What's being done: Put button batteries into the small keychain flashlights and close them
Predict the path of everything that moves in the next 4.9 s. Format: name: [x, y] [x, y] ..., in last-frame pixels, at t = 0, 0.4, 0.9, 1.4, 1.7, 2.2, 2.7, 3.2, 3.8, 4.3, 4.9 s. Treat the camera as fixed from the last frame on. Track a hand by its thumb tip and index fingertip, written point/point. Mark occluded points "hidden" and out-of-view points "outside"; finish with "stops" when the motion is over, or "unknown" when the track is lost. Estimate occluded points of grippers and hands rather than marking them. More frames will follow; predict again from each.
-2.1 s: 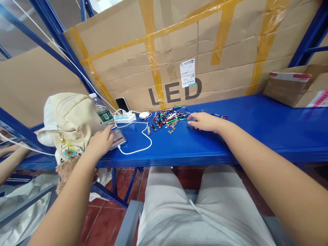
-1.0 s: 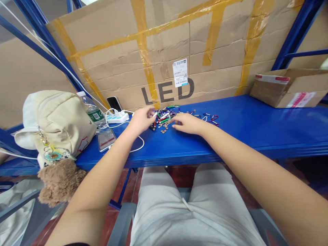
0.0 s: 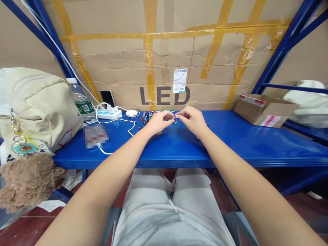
silver flashlight body: [172, 118] [172, 119] [170, 117] [169, 114] [168, 116] [172, 119] [171, 117] [165, 113] [167, 118] [170, 120] [169, 120]
small button battery: hidden hidden hidden hidden [170, 131] [176, 117] [175, 117] hidden hidden hidden hidden
small button battery: hidden hidden hidden hidden hidden hidden hidden [164, 129] [172, 122] [173, 119] hidden
left hand: [174, 121]/[175, 119] [174, 121]/[175, 118] [170, 119]/[171, 117] [169, 117]/[170, 115] [169, 118]/[170, 115] [172, 123]/[174, 120] [171, 120]/[173, 118] [166, 115]/[167, 113] [168, 119]/[170, 118] [171, 122]/[173, 121] [168, 123]/[170, 123]
right hand: [177, 116]/[176, 117] [177, 117]/[174, 117] [176, 123]/[174, 124] [164, 135]/[159, 135] [171, 131]/[169, 132] [177, 117]/[178, 115] [178, 119]/[175, 118] [168, 131]/[161, 131] [173, 125]/[172, 122] [173, 120]/[174, 117] [195, 123]/[196, 124]

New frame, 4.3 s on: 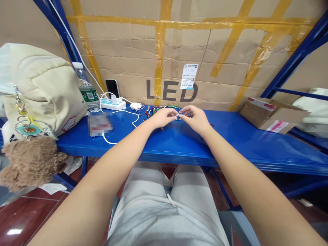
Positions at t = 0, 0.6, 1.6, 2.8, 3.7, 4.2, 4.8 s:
flashlight cap with dark carabiner: hidden [199, 122] [186, 117] [186, 118] [183, 117] [185, 117] [186, 114]
right hand: [179, 115]/[181, 112] [200, 121]/[201, 122] [187, 118]/[186, 117] [185, 119]/[182, 110] [184, 117]/[183, 121] [183, 118]/[186, 121] [185, 112]/[187, 119]

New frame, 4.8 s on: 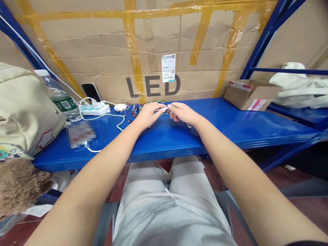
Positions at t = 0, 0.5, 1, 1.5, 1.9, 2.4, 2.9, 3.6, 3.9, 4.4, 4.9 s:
flashlight cap with dark carabiner: [169, 108] [169, 110] [171, 112] [168, 108] [171, 111] [169, 109] [169, 107] [171, 108] [191, 106] hidden hidden
right hand: [168, 106]/[171, 113] [168, 108]/[171, 115] [168, 110]/[170, 114] [168, 107]/[170, 114] [170, 109]/[173, 113] [168, 108]/[173, 113] [168, 106]/[172, 112] [170, 104]/[173, 112] [190, 105]/[189, 106] [191, 114]/[187, 113] [185, 115]/[185, 115]

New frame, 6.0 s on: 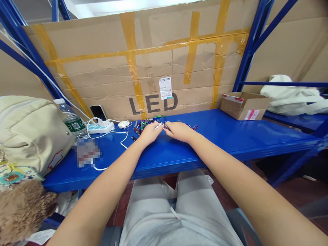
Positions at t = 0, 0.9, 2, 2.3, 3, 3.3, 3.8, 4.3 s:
silver flashlight body: [159, 126] [162, 127] [158, 125] [159, 126] [160, 126] [175, 115] [170, 118] hidden
flashlight cap with silver carabiner: [166, 126] [168, 123] [168, 121] [168, 120] [168, 124] [177, 111] [176, 113] hidden
left hand: [163, 125]/[161, 131] [166, 129]/[163, 133] [162, 127]/[162, 125] [160, 129]/[161, 128] [158, 128]/[159, 128] [156, 125]/[157, 123] [142, 131]/[142, 134] [141, 134]/[141, 135]
right hand: [165, 129]/[167, 129] [169, 126]/[170, 130] [171, 121]/[172, 125] [171, 121]/[171, 125] [171, 123]/[171, 126] [179, 111]/[177, 112] [176, 114]/[176, 116] [169, 121]/[168, 121]

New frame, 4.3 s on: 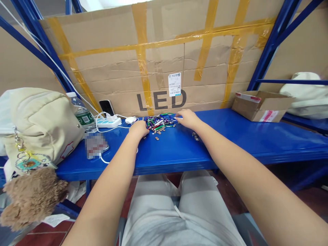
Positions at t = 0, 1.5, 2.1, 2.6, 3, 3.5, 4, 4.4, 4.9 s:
red flashlight body: hidden [157, 123] [158, 123] [157, 125] [157, 124] [156, 125] [156, 124] [155, 121] [154, 112]
left hand: [148, 131]/[147, 131] [158, 128]/[158, 127] [158, 128]/[159, 127] [158, 128]/[159, 127] [158, 129]/[158, 127] [157, 128]/[157, 128] [156, 127]/[157, 126] [156, 123]/[156, 122] [158, 114]/[157, 110]
right hand: [177, 119]/[175, 118] [164, 124]/[162, 119] [163, 123]/[161, 121] [167, 127]/[165, 123] [167, 130]/[164, 127] [164, 127]/[158, 124] [164, 127]/[161, 126] [164, 127]/[158, 123] [164, 121]/[161, 115]

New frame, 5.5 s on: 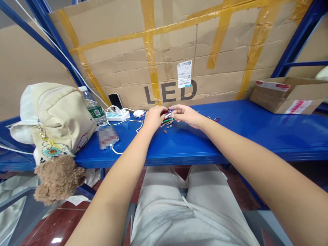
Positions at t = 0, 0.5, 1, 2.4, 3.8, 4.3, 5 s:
red flashlight body: [166, 112] [165, 111] [165, 114] [169, 113] [172, 118] stops
left hand: [165, 115]/[168, 112] [163, 110]/[166, 111] [163, 115]/[166, 114] [166, 114]/[171, 112] [175, 121]/[176, 120] [175, 119]/[176, 118] [172, 119]/[172, 117]
right hand: [171, 118]/[168, 110] [172, 122]/[166, 115] [172, 122]/[166, 116] [176, 117]/[172, 115] [176, 114]/[172, 114] [175, 114]/[170, 114] [175, 113]/[169, 103]

